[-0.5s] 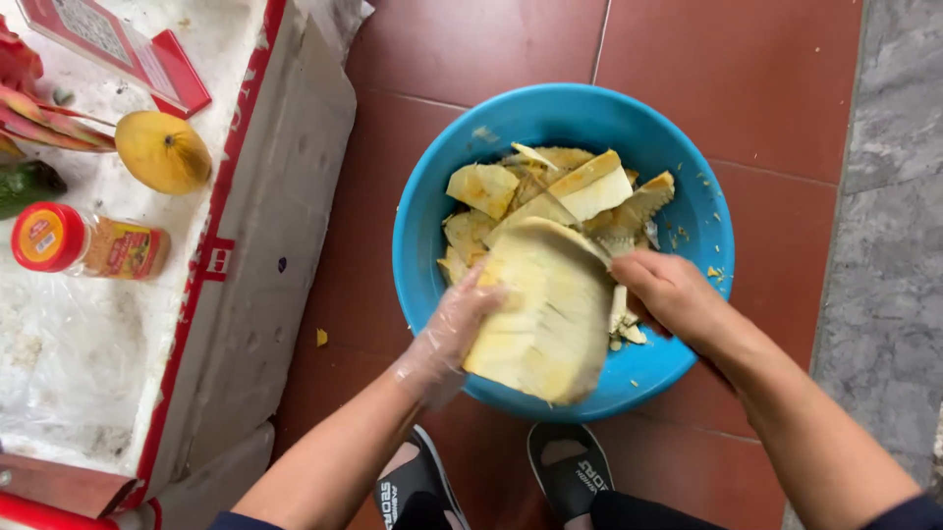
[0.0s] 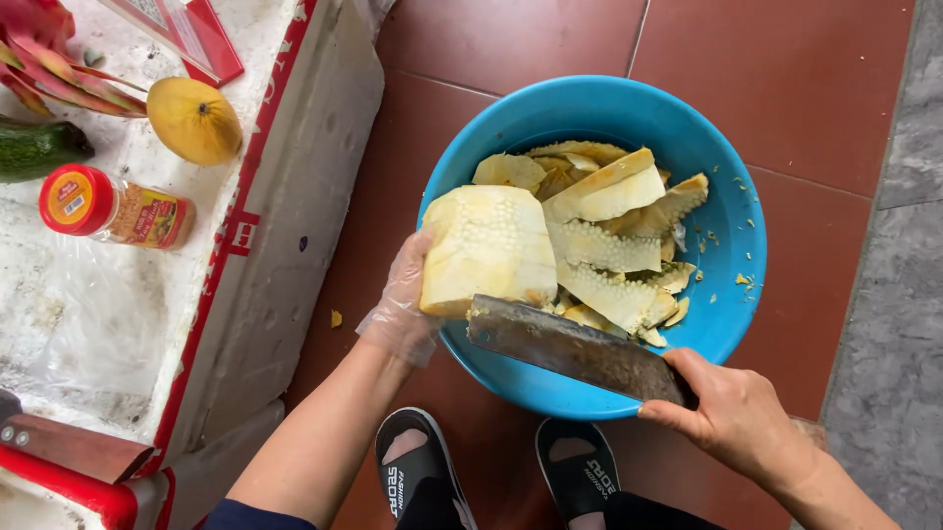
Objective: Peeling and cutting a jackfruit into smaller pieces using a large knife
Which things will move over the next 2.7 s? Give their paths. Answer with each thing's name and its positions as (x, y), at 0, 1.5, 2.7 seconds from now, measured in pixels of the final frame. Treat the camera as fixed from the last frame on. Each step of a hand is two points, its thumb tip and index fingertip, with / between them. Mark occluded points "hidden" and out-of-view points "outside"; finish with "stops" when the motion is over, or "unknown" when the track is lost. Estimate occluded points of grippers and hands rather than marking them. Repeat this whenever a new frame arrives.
pale yellow jackfruit chunk: (488, 250) (489, 249) (522, 304)
large dark-bladed knife: (604, 362) (624, 309) (587, 295)
thin jackfruit peel slice: (494, 243) (522, 242) (632, 263)
left hand: (437, 229)/(464, 223) (460, 232)/(465, 206) (498, 286)/(499, 239)
right hand: (646, 409)/(665, 369) (638, 348)/(683, 327) (622, 345)/(653, 344)

